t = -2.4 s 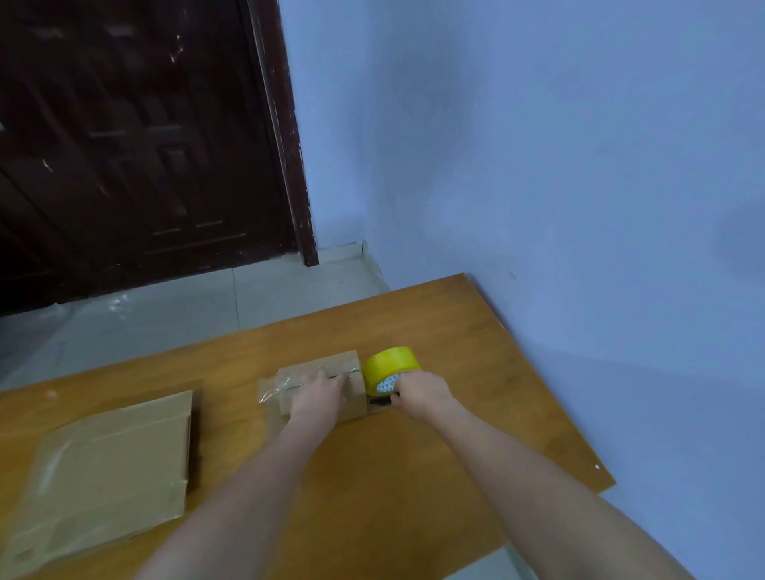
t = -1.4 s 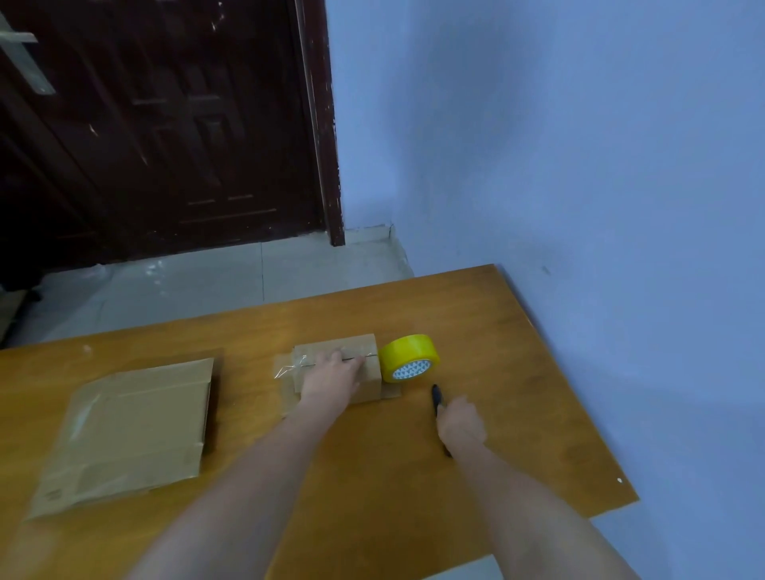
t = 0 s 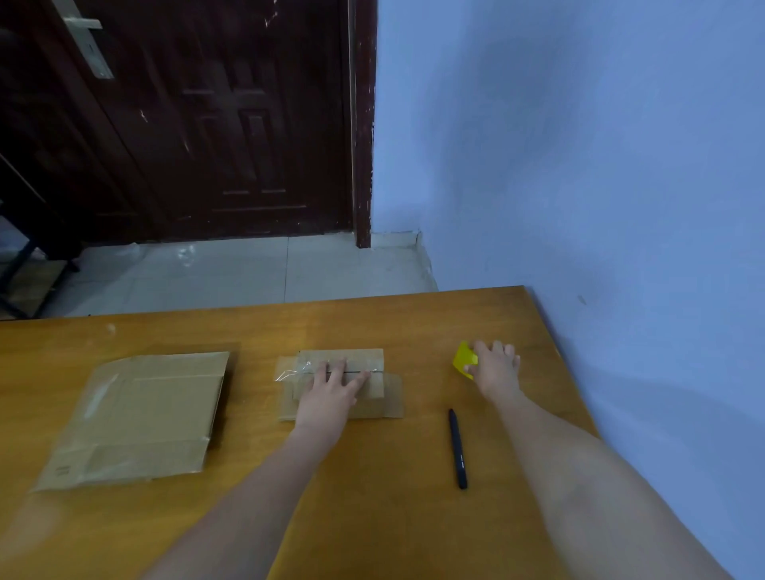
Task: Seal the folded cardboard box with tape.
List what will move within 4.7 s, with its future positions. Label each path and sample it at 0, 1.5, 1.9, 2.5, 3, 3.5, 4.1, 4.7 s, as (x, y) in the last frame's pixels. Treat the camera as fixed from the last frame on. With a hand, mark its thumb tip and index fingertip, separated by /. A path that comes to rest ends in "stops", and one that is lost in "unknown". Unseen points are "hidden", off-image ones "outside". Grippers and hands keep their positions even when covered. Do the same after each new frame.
yellow tape roll: (471, 360) (466, 384) stops
left hand: (349, 393)/(366, 362) (308, 382)/(306, 368) (302, 377)/(294, 371) (307, 379)/(307, 377) (308, 380)/(307, 379) (323, 372)/(307, 386) (297, 369)/(295, 387) (301, 365)/(298, 385)
right hand: (466, 363)/(473, 346) (380, 366)/(381, 352) (381, 367)/(386, 359) (378, 371)/(381, 373) (374, 377)/(377, 373) (346, 366)/(369, 373) (379, 367)/(381, 374) (379, 360)/(386, 374)

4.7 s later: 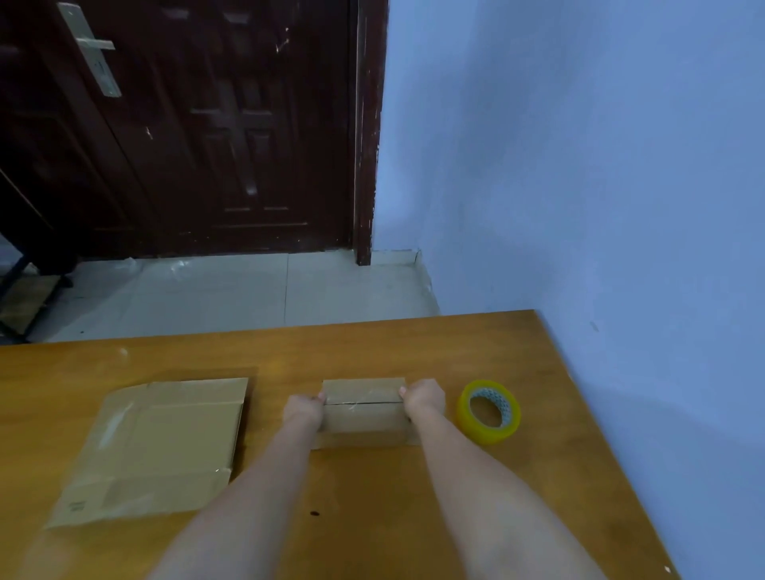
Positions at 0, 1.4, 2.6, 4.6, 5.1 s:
small cardboard box: (365, 410) (358, 382) stops
yellow tape roll: (488, 411) (488, 411) (488, 411) (489, 413) (487, 349)
black pen-shaped cutter: (469, 454) (469, 454) (469, 454) (505, 467) (513, 413)
left hand: (325, 393)/(322, 414) (322, 408)/(319, 407) (307, 419)/(294, 406) (469, 428)/(472, 431) (483, 366)/(475, 346)
right hand: (403, 388)/(409, 402) (399, 414)/(402, 389) (396, 417)/(402, 406) (525, 493)/(519, 478) (528, 440)/(522, 428)

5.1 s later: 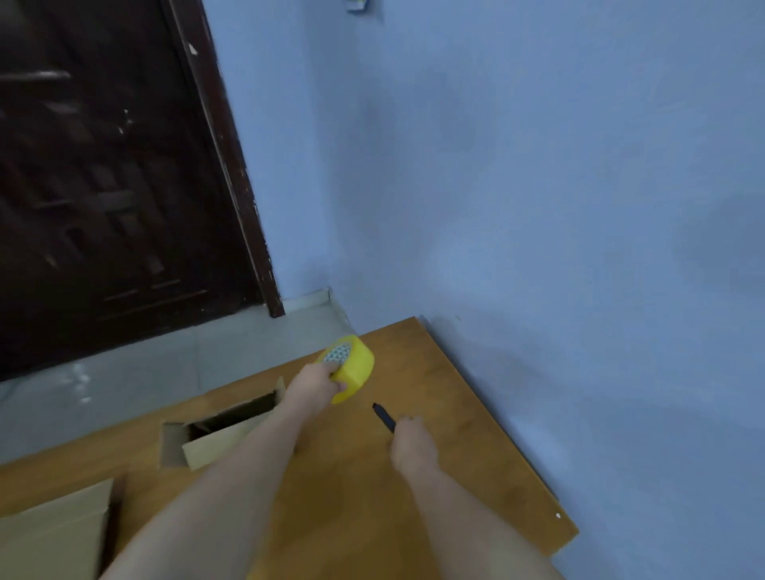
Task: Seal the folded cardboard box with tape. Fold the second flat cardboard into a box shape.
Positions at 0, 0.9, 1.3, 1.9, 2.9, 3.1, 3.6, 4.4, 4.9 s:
yellow tape roll: (345, 366) outside outside outside outside outside outside outside outside
black pen-shaped cutter: (386, 419) outside outside outside hidden hidden hidden hidden hidden
larger cardboard box: (54, 536) (54, 536) (54, 536) (54, 536) (54, 536) (54, 536) (54, 536) (54, 536) outside
left hand: (343, 383)/(338, 367) outside outside outside outside outside outside outside outside
right hand: (404, 440)/(400, 430) (101, 399)/(119, 387) outside outside outside outside outside (59, 549)/(78, 542) (80, 549)/(119, 530)

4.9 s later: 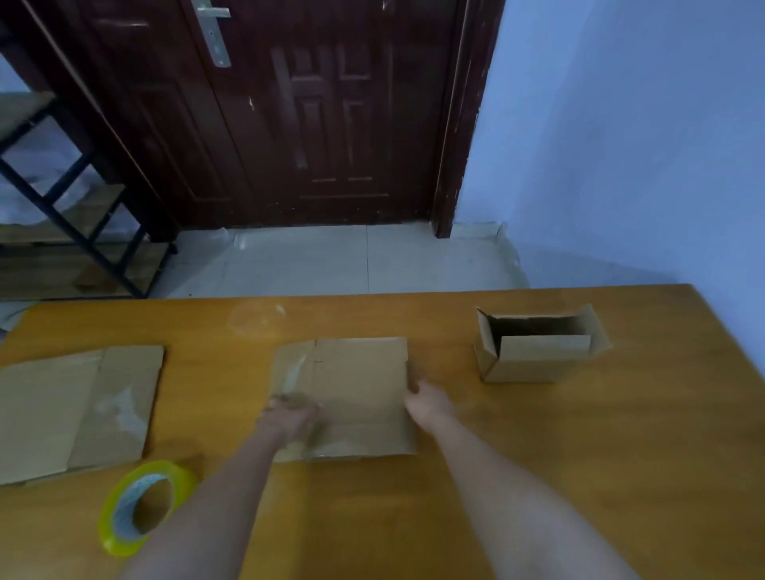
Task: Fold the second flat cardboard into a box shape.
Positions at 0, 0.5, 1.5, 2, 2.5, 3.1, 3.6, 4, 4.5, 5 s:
larger cardboard box: (344, 397) (344, 396) (346, 359) (344, 374) (340, 376) (332, 377) (334, 384) stops
left hand: (327, 405)/(278, 408) (323, 400)/(275, 407) (303, 403)/(292, 373) (300, 416)/(282, 372) (254, 332)/(267, 334) (281, 355)/(280, 334) (274, 351)/(295, 324) (308, 369)/(298, 338) (305, 365)/(287, 366) (312, 376)/(296, 366)
right hand: (404, 386)/(416, 382) (387, 376)/(396, 373) (407, 364)/(398, 371) (399, 364)/(393, 379) (408, 348)/(398, 365) (365, 354)/(391, 357) (367, 371)/(383, 373) (372, 368)/(385, 374) (350, 367)/(368, 328) (361, 371)/(371, 327)

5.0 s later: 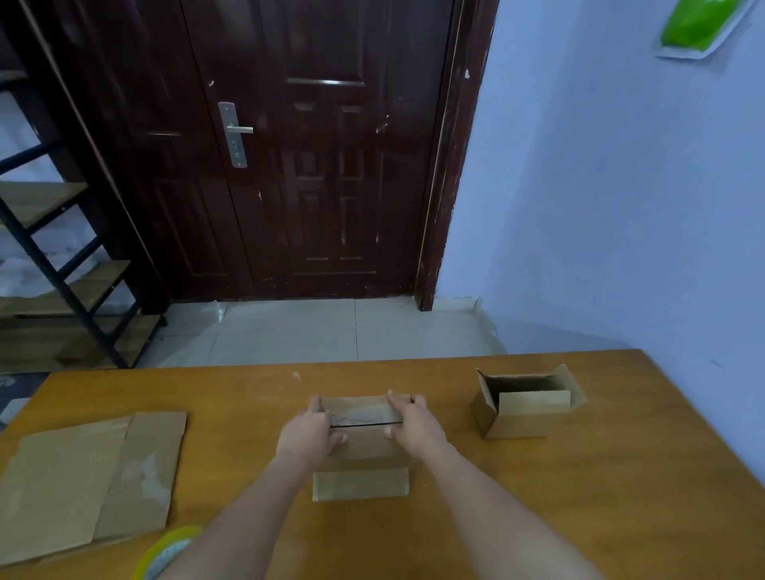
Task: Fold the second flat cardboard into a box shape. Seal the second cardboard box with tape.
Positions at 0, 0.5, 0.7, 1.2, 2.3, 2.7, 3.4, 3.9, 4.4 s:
yellow tape roll: (167, 553) (167, 553) (167, 553) (167, 553) (167, 553) (167, 553) (167, 553) outside outside
larger cardboard box: (361, 444) (363, 454) (369, 454) (363, 482) (357, 460) (356, 458) (350, 468) (345, 472) (345, 472)
left hand: (345, 431)/(327, 423) (347, 472)/(344, 402) (336, 462)/(342, 404) (338, 493)/(345, 422) (332, 459)/(340, 419) (332, 458)/(340, 418) (259, 454)/(261, 427) outside/(183, 551) (183, 572)/(184, 548)
right hand: (386, 426)/(391, 387) (394, 474)/(392, 402) (410, 459)/(393, 400) (400, 492)/(388, 420) (366, 459)/(372, 428) (364, 460)/(372, 433) (360, 444)/(369, 421) (301, 431)/(301, 414) (259, 470)/(262, 465)

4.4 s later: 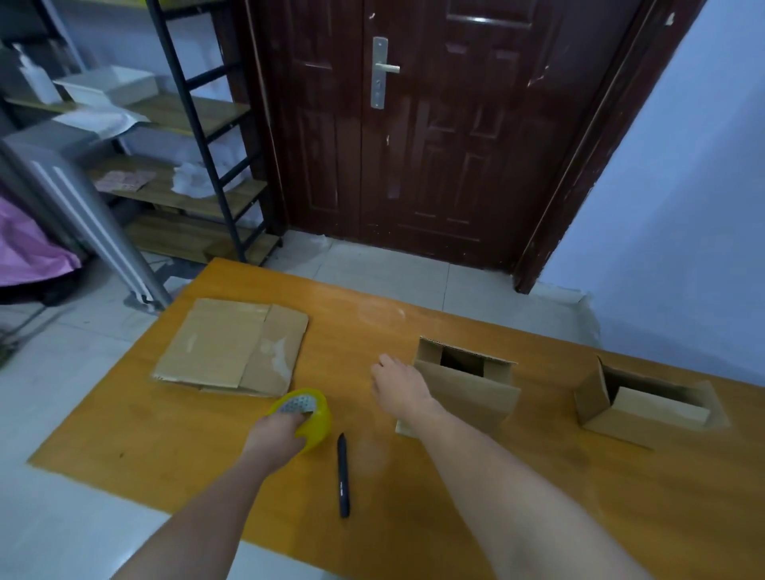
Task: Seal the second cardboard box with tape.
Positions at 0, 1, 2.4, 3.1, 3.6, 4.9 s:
yellow tape roll: (300, 420) (408, 240) (431, 203) (433, 214) (451, 214) (433, 249)
left hand: (303, 432)/(303, 416) (364, 232)/(376, 236) (394, 194)/(407, 206) (398, 197)/(408, 211) (407, 219)/(429, 224) (383, 221)/(400, 227)
right hand: (376, 376)/(377, 373) (419, 235)/(412, 231) (411, 231)/(407, 224) (414, 238)/(406, 233) (430, 223)/(423, 223) (416, 217)/(390, 206)

